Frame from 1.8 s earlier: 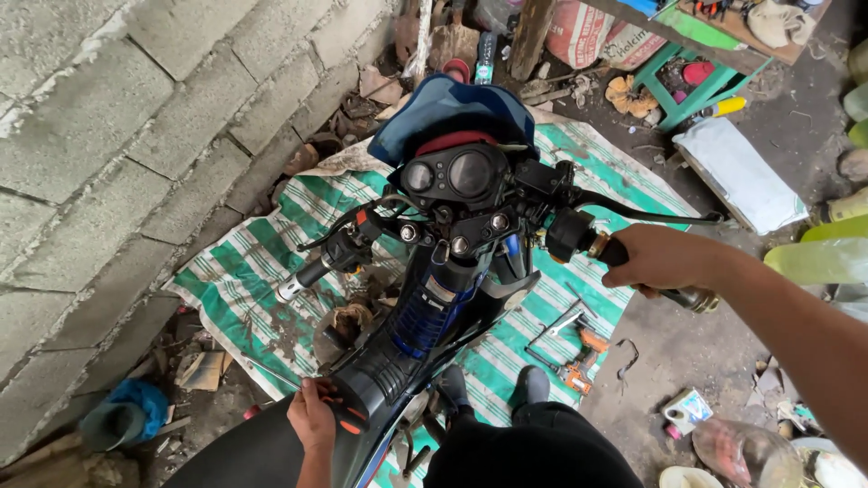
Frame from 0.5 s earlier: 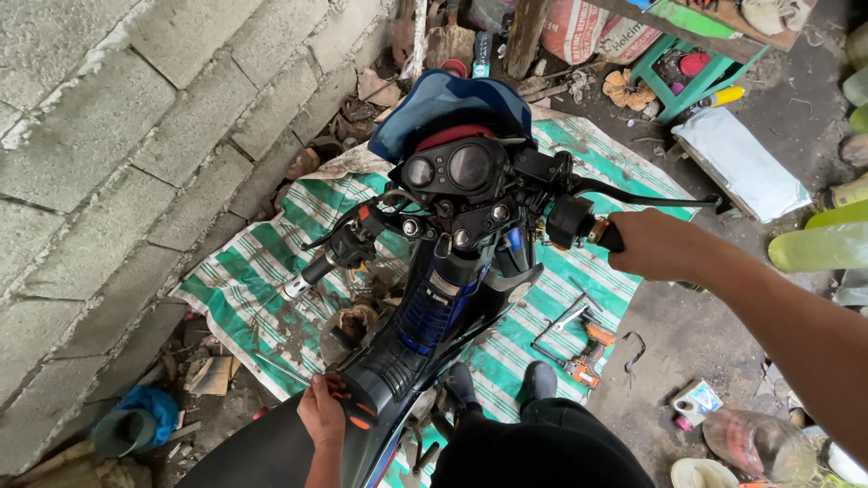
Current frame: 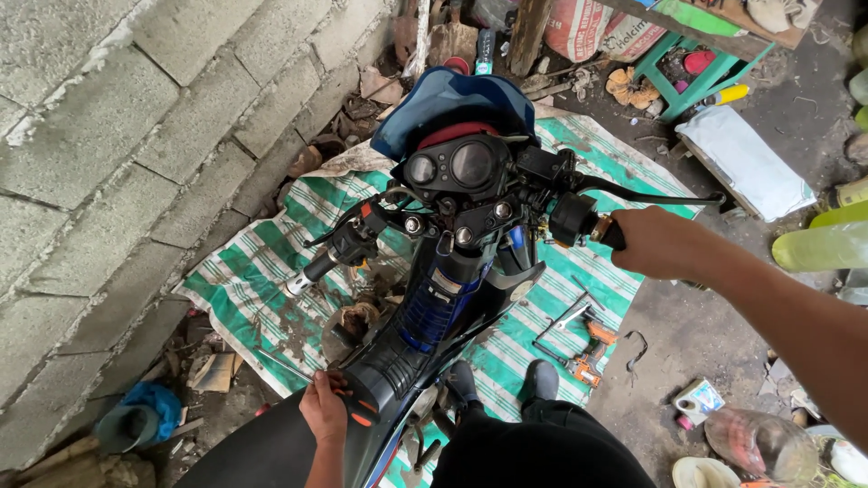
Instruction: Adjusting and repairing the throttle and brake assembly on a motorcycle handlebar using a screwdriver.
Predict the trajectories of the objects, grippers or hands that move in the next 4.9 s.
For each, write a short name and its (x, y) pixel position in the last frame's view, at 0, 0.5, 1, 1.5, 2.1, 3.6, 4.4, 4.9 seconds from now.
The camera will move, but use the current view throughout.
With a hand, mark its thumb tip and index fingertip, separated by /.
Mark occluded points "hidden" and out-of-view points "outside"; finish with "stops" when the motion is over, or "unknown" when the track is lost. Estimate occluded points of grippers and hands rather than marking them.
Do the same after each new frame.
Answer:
orange and black screwdriver: (327, 392) (326, 391) (327, 392) (327, 390) (329, 390) (326, 390) (272, 441) (271, 448)
left hand: (316, 370)/(342, 382) (315, 371)/(341, 380) (315, 371)/(338, 382) (316, 369)/(343, 380) (316, 370)/(342, 382) (317, 367)/(341, 384) (281, 439)/(269, 442) (279, 441)/(259, 451)
right hand: (619, 258)/(625, 253) (619, 261)/(620, 256) (624, 255)/(626, 240) (614, 266)/(630, 264) (613, 274)/(641, 238) (621, 265)/(655, 278) (637, 268)/(640, 265) (641, 266)/(651, 263)

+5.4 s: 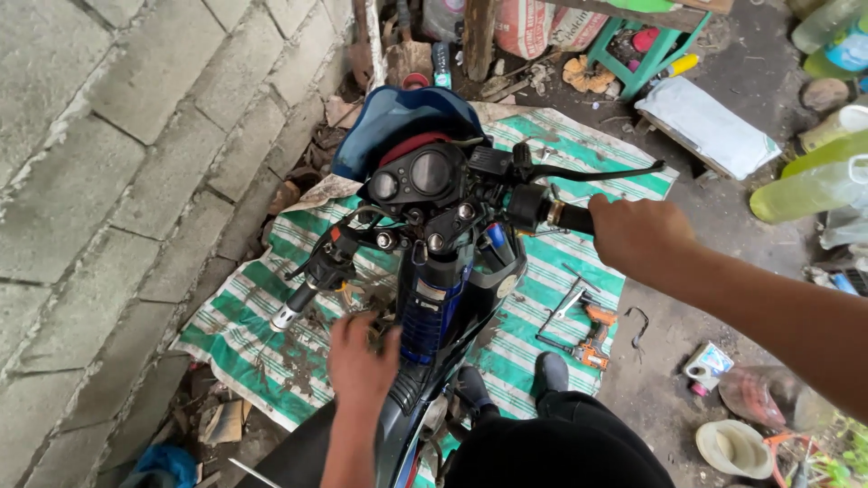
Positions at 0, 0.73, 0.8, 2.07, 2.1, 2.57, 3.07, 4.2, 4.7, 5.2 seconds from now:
black throttle grip with chrome end: (610, 225) (609, 224) (610, 226) (607, 228) (607, 228) (607, 228) (607, 228) (599, 226) (555, 230) (562, 226)
left hand: (397, 330)/(372, 313) (537, 219)/(545, 177) (538, 219)/(545, 180) (543, 180)/(536, 190) (546, 176)/(538, 186) (553, 173)/(541, 182) (540, 201)/(536, 200) (527, 202)/(545, 210) (507, 201)/(502, 226) (511, 193)/(506, 219)
right hand: (617, 232)/(611, 221) (586, 241)/(601, 242) (587, 242)/(605, 239) (540, 200)/(530, 211) (539, 199)/(527, 210) (538, 213)/(519, 224) (540, 235)/(538, 253) unknown

